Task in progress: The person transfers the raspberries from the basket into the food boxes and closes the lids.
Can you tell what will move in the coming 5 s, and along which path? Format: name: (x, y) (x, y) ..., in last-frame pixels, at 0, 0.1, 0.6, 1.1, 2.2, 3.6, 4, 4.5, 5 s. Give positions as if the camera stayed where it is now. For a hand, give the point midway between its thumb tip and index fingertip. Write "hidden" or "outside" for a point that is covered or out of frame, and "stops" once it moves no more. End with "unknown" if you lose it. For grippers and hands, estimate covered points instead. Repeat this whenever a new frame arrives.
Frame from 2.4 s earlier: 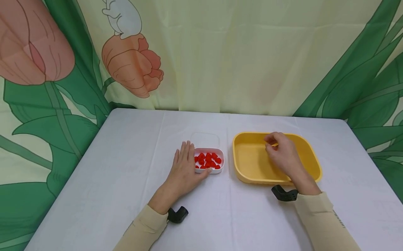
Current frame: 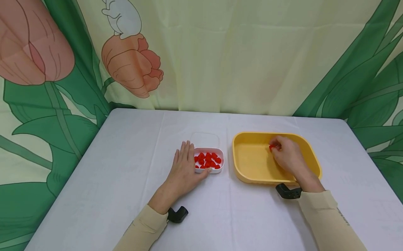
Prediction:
red raspberry: (272, 148) (272, 148) (270, 146) (266, 144) (249, 144) (215, 147) (211, 149) (206, 151) (205, 153)
right hand: (274, 148) (274, 148) (273, 146) (269, 144) (250, 144) (217, 148) (212, 150) (209, 152) (208, 151)

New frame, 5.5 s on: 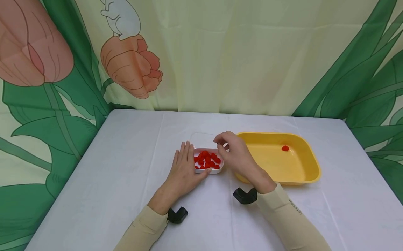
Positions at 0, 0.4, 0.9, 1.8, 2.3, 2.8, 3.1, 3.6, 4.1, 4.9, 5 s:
right hand: (217, 146) (227, 142) (239, 140) (263, 141) (277, 142) (286, 145) (287, 146) (285, 149) stops

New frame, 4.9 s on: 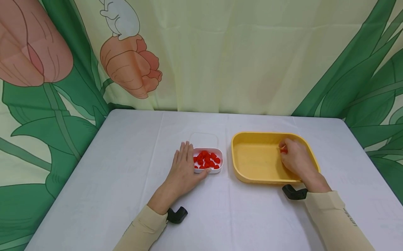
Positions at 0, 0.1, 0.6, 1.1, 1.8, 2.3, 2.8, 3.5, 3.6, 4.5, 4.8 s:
red raspberry: (284, 149) (284, 149) (284, 146) (279, 145) (269, 144) (260, 146) (249, 148) (231, 148) (228, 149) (213, 157) (213, 157)
right hand: (285, 151) (285, 151) (284, 147) (280, 145) (271, 145) (261, 147) (250, 149) (231, 150) (228, 151) (214, 160) (214, 161)

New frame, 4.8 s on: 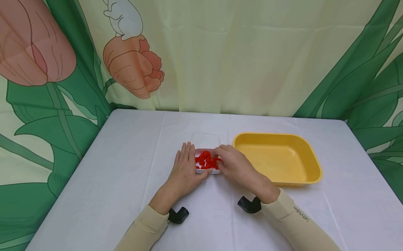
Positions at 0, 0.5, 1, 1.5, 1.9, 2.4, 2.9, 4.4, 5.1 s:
clear plastic lid: (206, 140) (206, 140) (206, 140) (206, 140) (206, 140) (205, 140) (203, 140) (210, 121) (211, 129)
right hand: (215, 161) (217, 154) (218, 141) (218, 131) (219, 130) (217, 135) (214, 132) (227, 115) (229, 126)

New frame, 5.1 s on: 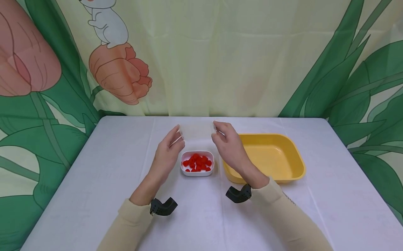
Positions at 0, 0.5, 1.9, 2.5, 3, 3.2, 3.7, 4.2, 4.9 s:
clear plastic lid: (198, 131) (198, 142) (196, 157) (197, 162) stops
left hand: (183, 132) (186, 140) (192, 164) (191, 166) (195, 167) (194, 167) (189, 167) (190, 168) (194, 169)
right hand: (215, 128) (211, 139) (204, 168) (202, 172) (201, 170) (202, 169) (203, 165) (202, 167) (201, 170)

